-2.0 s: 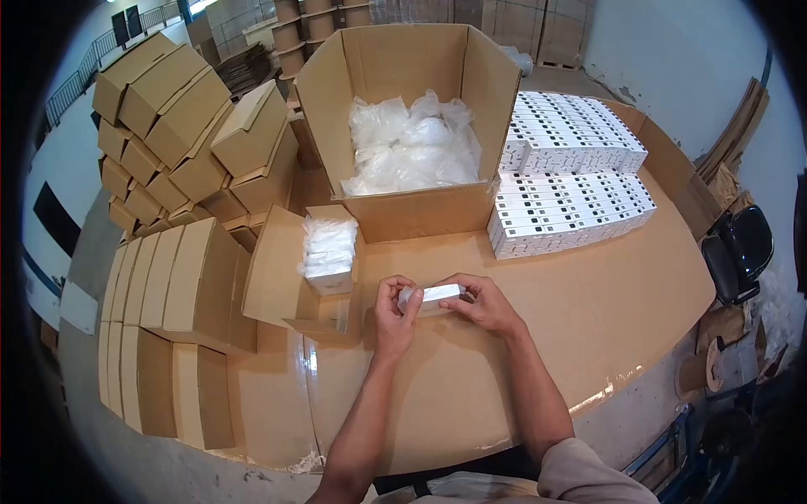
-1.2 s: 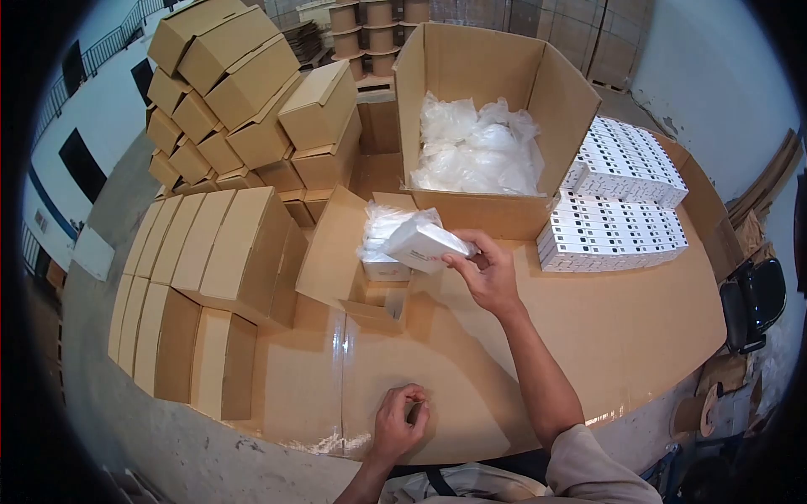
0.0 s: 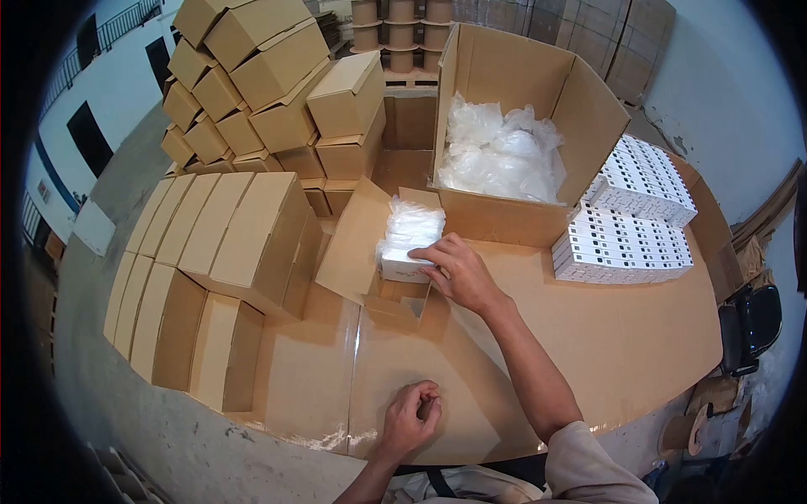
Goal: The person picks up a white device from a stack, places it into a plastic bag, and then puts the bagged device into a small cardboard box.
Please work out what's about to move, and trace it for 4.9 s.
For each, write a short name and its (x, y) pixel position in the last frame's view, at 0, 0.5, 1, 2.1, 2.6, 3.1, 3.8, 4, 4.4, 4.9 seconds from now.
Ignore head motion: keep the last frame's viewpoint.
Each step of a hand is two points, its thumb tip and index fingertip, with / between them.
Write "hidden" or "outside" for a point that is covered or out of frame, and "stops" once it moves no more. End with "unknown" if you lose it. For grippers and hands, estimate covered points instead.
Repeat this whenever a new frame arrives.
white square device with red logo: hidden hidden hidden (615, 192) (617, 201) (621, 220) (561, 282) (533, 285) (509, 275) (506, 281)
left hand: (438, 402)/(433, 388) (438, 401)/(434, 388) (451, 382)/(448, 371) (497, 293)/(491, 276) (498, 295)/(493, 277) (498, 295)/(491, 278) (500, 304)/(493, 290) (496, 291)/(494, 283) (490, 282)/(485, 268) (489, 292)/(482, 272)
right hand: (427, 270)/(415, 255) (418, 274)/(410, 261) (422, 281)/(414, 263) (610, 217)/(627, 187) (623, 212)/(629, 193) (629, 229)/(635, 215) (571, 287)/(578, 274) (544, 291)/(549, 276) (524, 296)/(525, 284) (523, 297)/(532, 293)

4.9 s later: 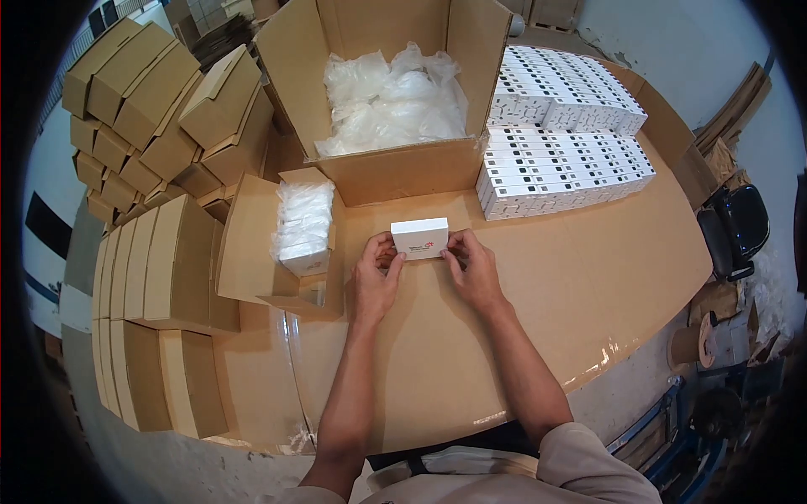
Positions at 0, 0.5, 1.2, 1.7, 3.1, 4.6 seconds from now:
clear plastic bag: hidden hidden hidden hidden (358, 41) (439, 278)
left hand: (403, 256)/(391, 236) (401, 256)/(393, 239) (401, 259)/(389, 237) (388, 166)/(381, 155) (347, 44)/(349, 44) (423, 284)/(402, 255)
right hand: (445, 252)/(453, 245) (447, 253)/(453, 247) (456, 256)/(459, 246) (461, 252)/(461, 240) (460, 252)/(459, 240) (468, 262)/(468, 267)

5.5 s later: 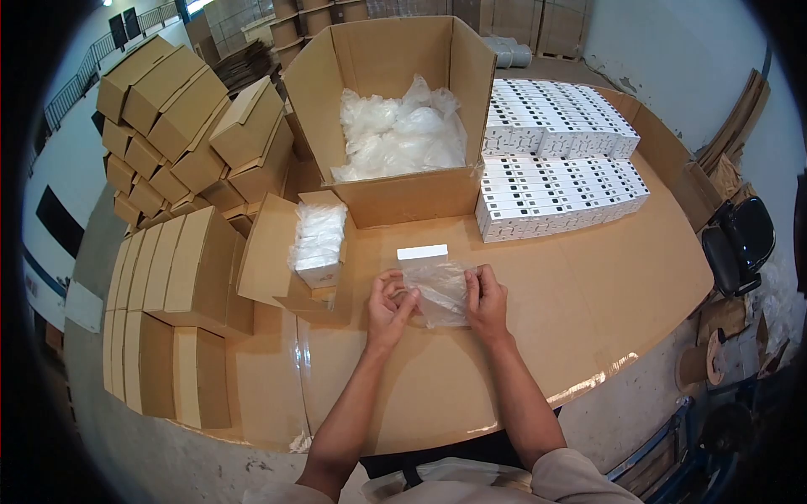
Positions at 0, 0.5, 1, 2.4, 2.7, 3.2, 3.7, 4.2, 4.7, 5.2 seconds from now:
white square device with red logo: (422, 258) (422, 258) (422, 258) (422, 258) (422, 258) (422, 258) (422, 258) (430, 250) (449, 226) (434, 244)
clear plastic bag: (438, 294) (434, 296) (424, 300) (433, 314) (430, 317) (425, 303) (425, 295) (428, 298) stops
left hand: (415, 288)/(404, 277) (398, 284)/(403, 297) (395, 279)/(401, 300) (435, 305)/(420, 297) (432, 307)/(416, 298) (436, 313)/(424, 303) (429, 309)/(415, 294) stops
right hand: (467, 273)/(472, 282) (469, 271)/(469, 283) (449, 278)/(452, 286) (445, 299)/(447, 291) (434, 306)/(433, 293) (417, 279)/(414, 274) (447, 262)/(442, 241) (449, 255)/(452, 237) (471, 243)/(478, 239) (463, 254)/(471, 246)

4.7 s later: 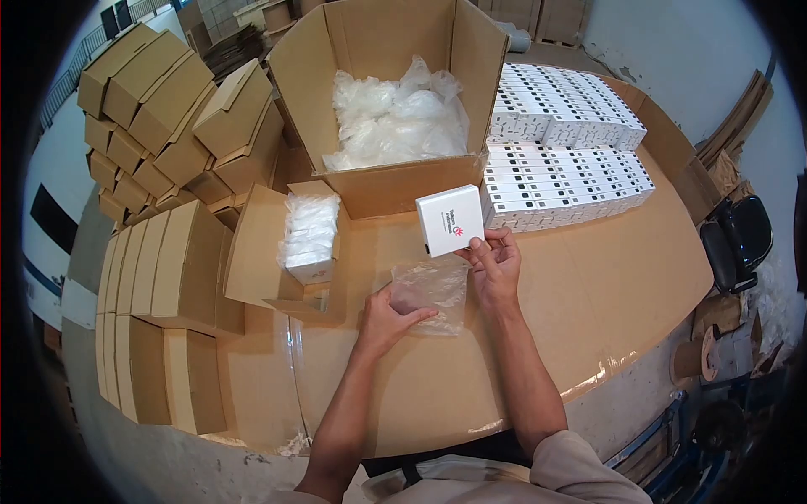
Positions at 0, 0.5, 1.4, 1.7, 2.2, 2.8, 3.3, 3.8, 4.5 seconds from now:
white square device with red logo: (451, 220) (435, 239) (430, 262) (429, 266) (417, 264) (418, 274) (419, 289) (419, 296) (414, 281)
clear plastic bag: (430, 297) (428, 300) (425, 299) (421, 300) (415, 295) (415, 295) (418, 292) (417, 295) (411, 278)
left hand: (431, 314)/(415, 293) (431, 313)/(413, 293) (430, 306)/(411, 283) (421, 295)/(409, 279) (397, 276)/(395, 273) (398, 276)/(400, 271) (398, 276)/(399, 268) (391, 275)/(398, 273) (386, 263)/(390, 256)
right hand: (475, 239)/(482, 234) (466, 250)/(475, 242) (459, 255)/(465, 246) (456, 257)/(461, 248) (436, 276)/(438, 241) (435, 276)/(431, 248) (436, 275)/(432, 267) (434, 276)/(431, 271) (427, 276)/(425, 254)

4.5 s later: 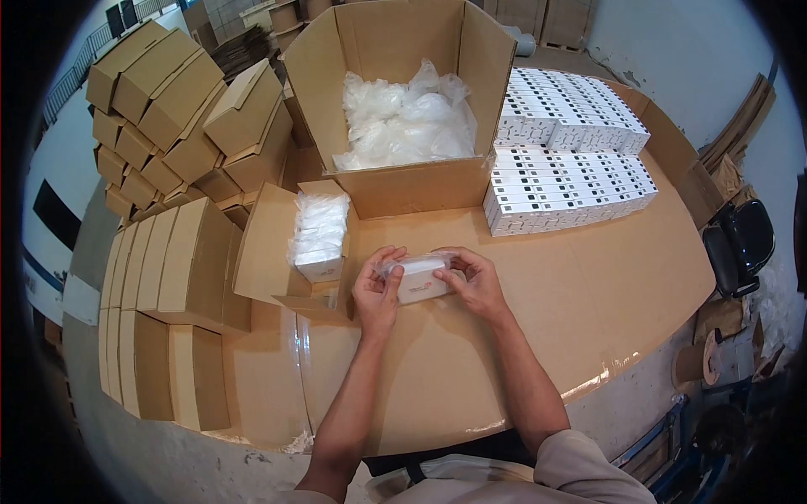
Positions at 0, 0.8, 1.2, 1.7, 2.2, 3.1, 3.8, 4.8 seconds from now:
white square device with red logo: (422, 280) (425, 278) (426, 278) (425, 280) (427, 279) (434, 279) (436, 277) (323, 249)
clear plastic bag: (420, 277) (424, 274) (423, 273) (422, 277) (424, 278) (433, 279) (434, 277) (317, 250)
left hand: (395, 261)/(399, 254) (400, 266)/(390, 277) (399, 264)/(388, 277) (399, 264)/(389, 276) (399, 266)/(389, 266) (421, 282)/(416, 267) (424, 281)/(405, 258) (399, 385)/(390, 359)
right hand: (435, 275)/(433, 253) (442, 265)/(450, 270) (451, 267)/(450, 253) (436, 284)/(429, 267) (436, 283)/(434, 268) (448, 281)/(445, 267) (453, 281)/(451, 249) (354, 255)/(346, 238)

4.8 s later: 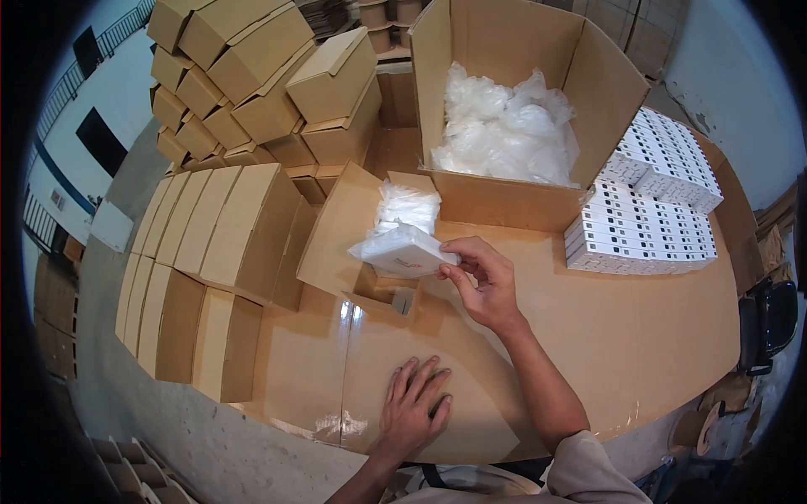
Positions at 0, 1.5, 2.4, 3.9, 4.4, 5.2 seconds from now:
white square device with red logo: (410, 253) (392, 267) stops
clear plastic bag: (403, 252) (389, 265) stops
white square device with red logo: hidden hidden (663, 183) (664, 225) (579, 259) (517, 260)
left hand: (447, 400)/(446, 374) (466, 379)/(464, 354) (508, 276)/(508, 250) (508, 284)/(507, 257) (503, 269)/(503, 254) (496, 269)/(494, 249)
right hand: (445, 268)/(442, 249) (407, 277)/(403, 259) (658, 200)/(669, 172) (667, 235)/(677, 221) (585, 269)/(597, 255) (533, 278)/(542, 268)

